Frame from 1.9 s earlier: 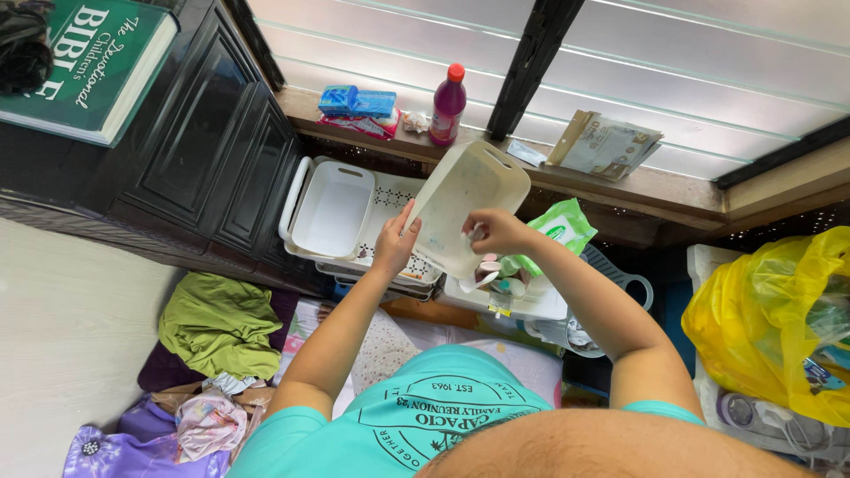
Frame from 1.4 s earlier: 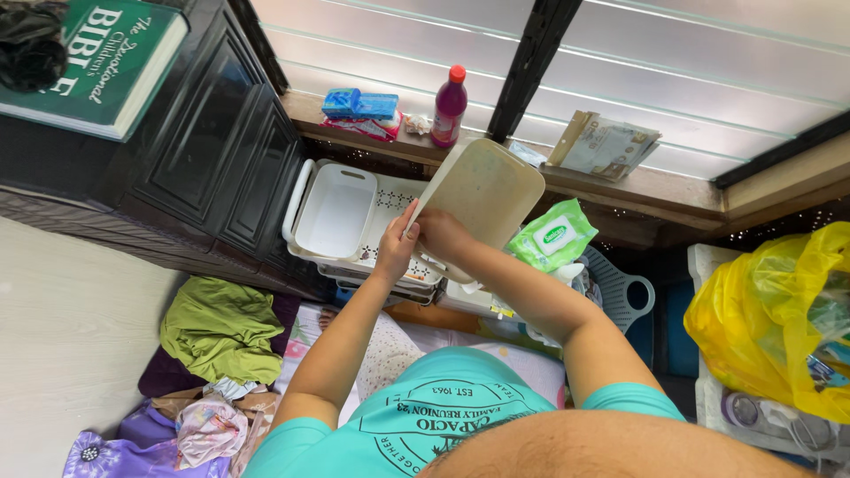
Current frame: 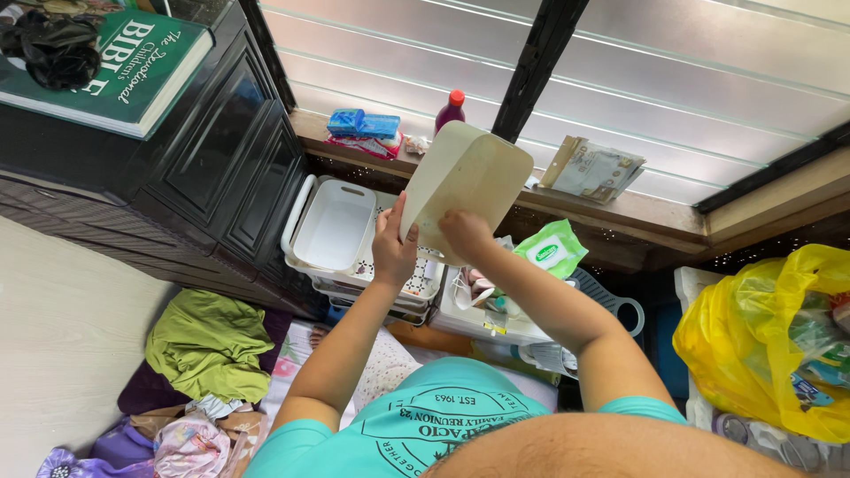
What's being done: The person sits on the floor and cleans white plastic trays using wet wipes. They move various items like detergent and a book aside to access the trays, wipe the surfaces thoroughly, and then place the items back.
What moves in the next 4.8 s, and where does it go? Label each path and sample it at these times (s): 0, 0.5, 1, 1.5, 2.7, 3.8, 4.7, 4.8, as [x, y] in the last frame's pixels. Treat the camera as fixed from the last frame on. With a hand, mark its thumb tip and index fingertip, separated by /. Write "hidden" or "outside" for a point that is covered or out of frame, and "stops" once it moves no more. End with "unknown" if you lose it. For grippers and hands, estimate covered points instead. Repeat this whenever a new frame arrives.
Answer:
cream plastic tray with handle slots: [465, 189] [483, 184] [498, 190] [472, 193] [426, 202] [416, 190] [447, 202] [439, 199]
crumpled white wet wipe: hidden hidden hidden [459, 260] [414, 253] hidden hidden hidden
left hand: [417, 224]/[402, 194] [431, 221]/[416, 189] [443, 217]/[433, 182] [428, 214]/[415, 188] [401, 225]/[377, 213] [407, 229]/[373, 208] [394, 243]/[399, 230] [387, 243]/[392, 228]
right hand: [454, 234]/[452, 230] [438, 240]/[434, 237] [458, 236]/[454, 239] [466, 263]/[455, 260] [411, 260]/[406, 251] [414, 257]/[406, 251] [414, 176]/[413, 172] [402, 208]/[400, 205]

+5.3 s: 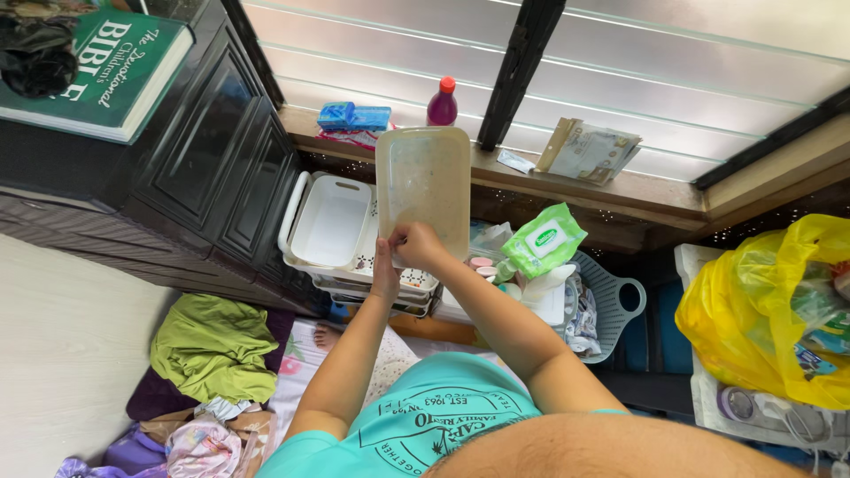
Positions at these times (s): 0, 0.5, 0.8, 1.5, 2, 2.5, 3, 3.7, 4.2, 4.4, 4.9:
cream plastic tray with handle slots: [424, 194] [448, 193] [446, 195] [435, 197] [439, 188] [447, 197] [445, 200] [462, 209] [434, 197] [427, 200] [439, 211]
crumpled white wet wipe: hidden hidden hidden [428, 223] hidden hidden hidden hidden [447, 261] [476, 261] [473, 173]
left hand: [379, 237]/[408, 235] [391, 240]/[403, 220] [381, 232]/[391, 208] [378, 233]/[382, 212] [381, 231]/[381, 207] [387, 234]/[386, 206] [383, 235]/[383, 205] [408, 242]/[401, 204] [407, 221]/[381, 194] [399, 215]/[374, 196] [416, 216]/[392, 202]
right hand: [395, 245]/[393, 242] [408, 221]/[411, 218] [400, 251]/[396, 243] [421, 234]/[416, 225] [399, 235]/[396, 232] [416, 246]/[409, 242] [413, 240]/[407, 240] [434, 247]/[429, 249] [452, 269]/[441, 259] [484, 260]/[475, 252] [471, 195]/[464, 183]

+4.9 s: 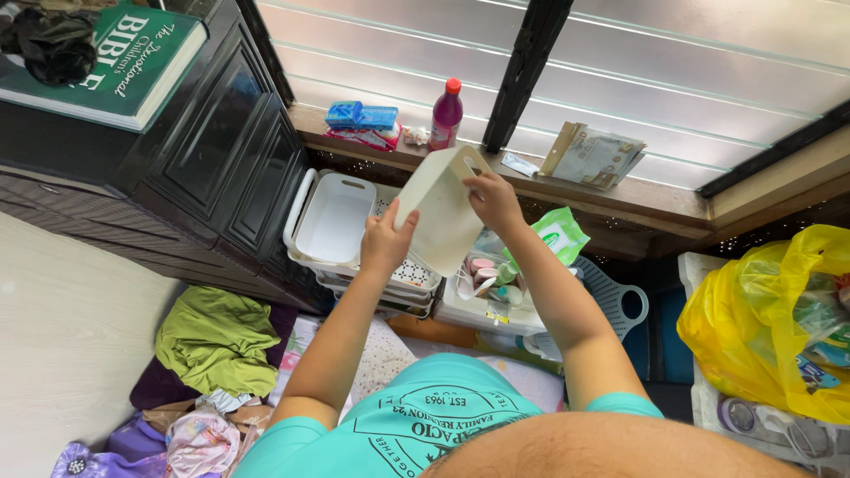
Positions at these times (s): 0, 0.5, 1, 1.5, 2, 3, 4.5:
cream plastic tray with handle slots: [441, 210] [461, 209] [472, 194] [448, 193] [456, 196] [458, 197] [326, 155]
crumpled white wet wipe: [475, 174] [472, 199] [469, 224] [465, 248] hidden hidden hidden
left hand: [417, 214]/[394, 200] [434, 215]/[412, 197] [436, 219]/[416, 192] [428, 215]/[401, 187] [433, 219]/[411, 188] [417, 228]/[402, 195] [271, 183]/[307, 192]
right hand: [473, 196]/[467, 183] [483, 197]/[479, 197] [452, 239]/[447, 235] [479, 247]/[465, 239] [477, 218]/[466, 214] [440, 256]/[435, 254] [392, 248]/[387, 252]

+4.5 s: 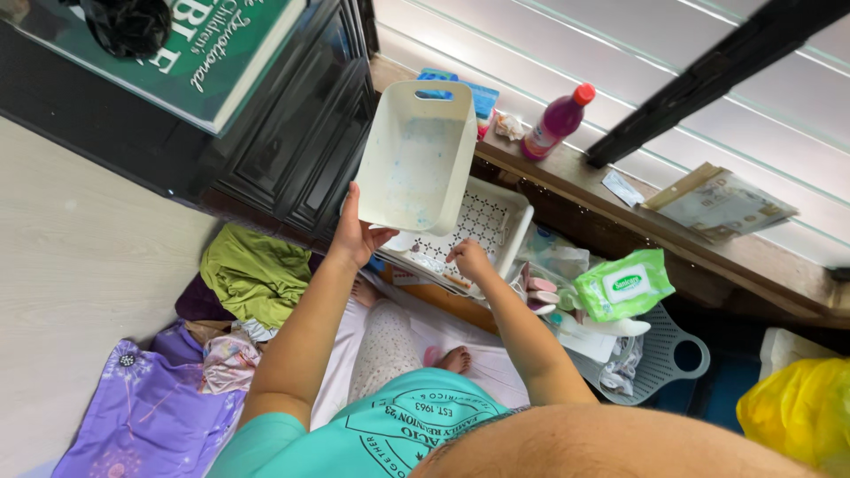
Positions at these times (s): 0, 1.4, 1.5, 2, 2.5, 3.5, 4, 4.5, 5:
cream plastic tray with handle slots: [416, 157] [424, 152] [425, 153] [417, 151] [394, 164] [403, 171] [411, 170] [405, 157] [415, 162]
clear plastic packet: [425, 251] [425, 251] [425, 251] [426, 249] [559, 209] [560, 251] stops
left hand: [350, 183]/[384, 192] [360, 167]/[393, 184] [361, 167]/[391, 184] [355, 170]/[390, 186] [331, 186]/[369, 197] [348, 188]/[376, 202] [351, 185]/[382, 201] [348, 171]/[376, 189] [357, 174]/[385, 192]
right hand: [454, 254]/[446, 257] [450, 247]/[442, 231] [453, 251]/[445, 237] [450, 246]/[446, 240] [558, 222]/[556, 221] [485, 187]/[495, 178] [439, 175]/[442, 173] [471, 187]/[470, 177] [493, 190]/[501, 188]

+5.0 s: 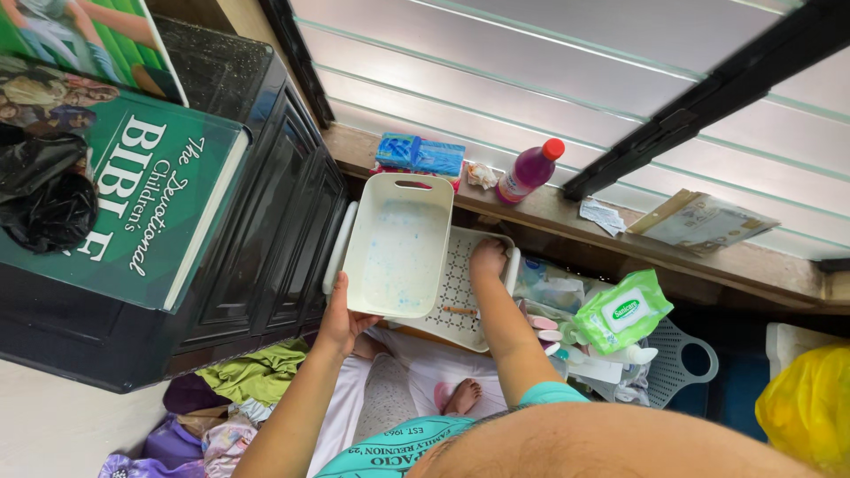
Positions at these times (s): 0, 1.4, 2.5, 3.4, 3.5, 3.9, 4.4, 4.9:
cream plastic tray with handle slots: [398, 246] [396, 240] [388, 234] [387, 243] [385, 242] [382, 246] [386, 262] [387, 270]
left hand: [339, 273]/[371, 281] [337, 271]/[369, 277] [328, 268]/[361, 274] [330, 274]/[356, 278] [328, 272]/[357, 279] [324, 279]/[354, 282] [328, 297]/[358, 297] [332, 309]/[361, 308]
right hand: [483, 244]/[490, 241] [480, 271]/[478, 266] [430, 320]/[427, 318] [483, 253]/[489, 249] [479, 262]/[484, 260] [471, 303]/[473, 298] [440, 309]/[438, 305] [470, 340]/[461, 324]

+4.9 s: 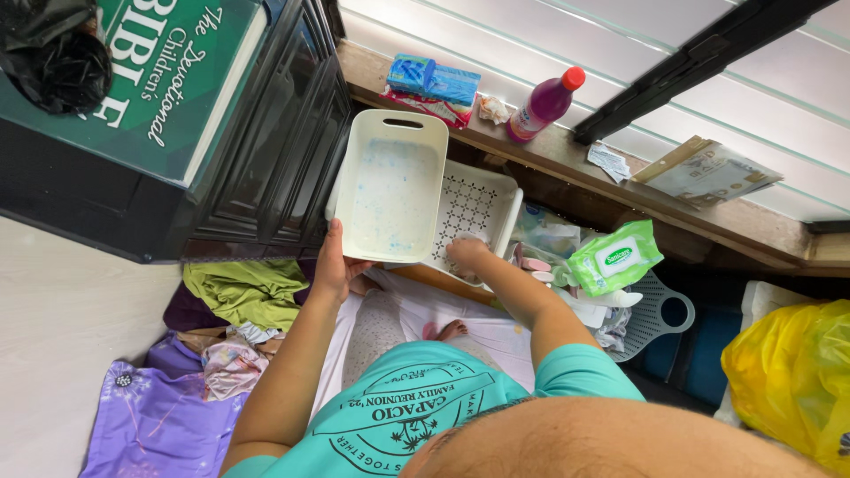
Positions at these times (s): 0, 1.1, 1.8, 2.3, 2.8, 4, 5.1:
cream plastic tray with handle slots: [389, 186] [412, 191] [404, 194] [388, 178] [391, 180] [398, 200] [369, 165]
left hand: [333, 219]/[361, 224] [351, 219]/[378, 227] [346, 222]/[372, 230] [329, 212]/[358, 218] [331, 210]/[360, 218] [348, 225]/[362, 217] [314, 200]/[342, 206]
right hand: [463, 270]/[455, 255] [550, 144]/[567, 133] [575, 145]/[577, 140] [506, 197]/[505, 192] [460, 247]/[458, 242] unknown

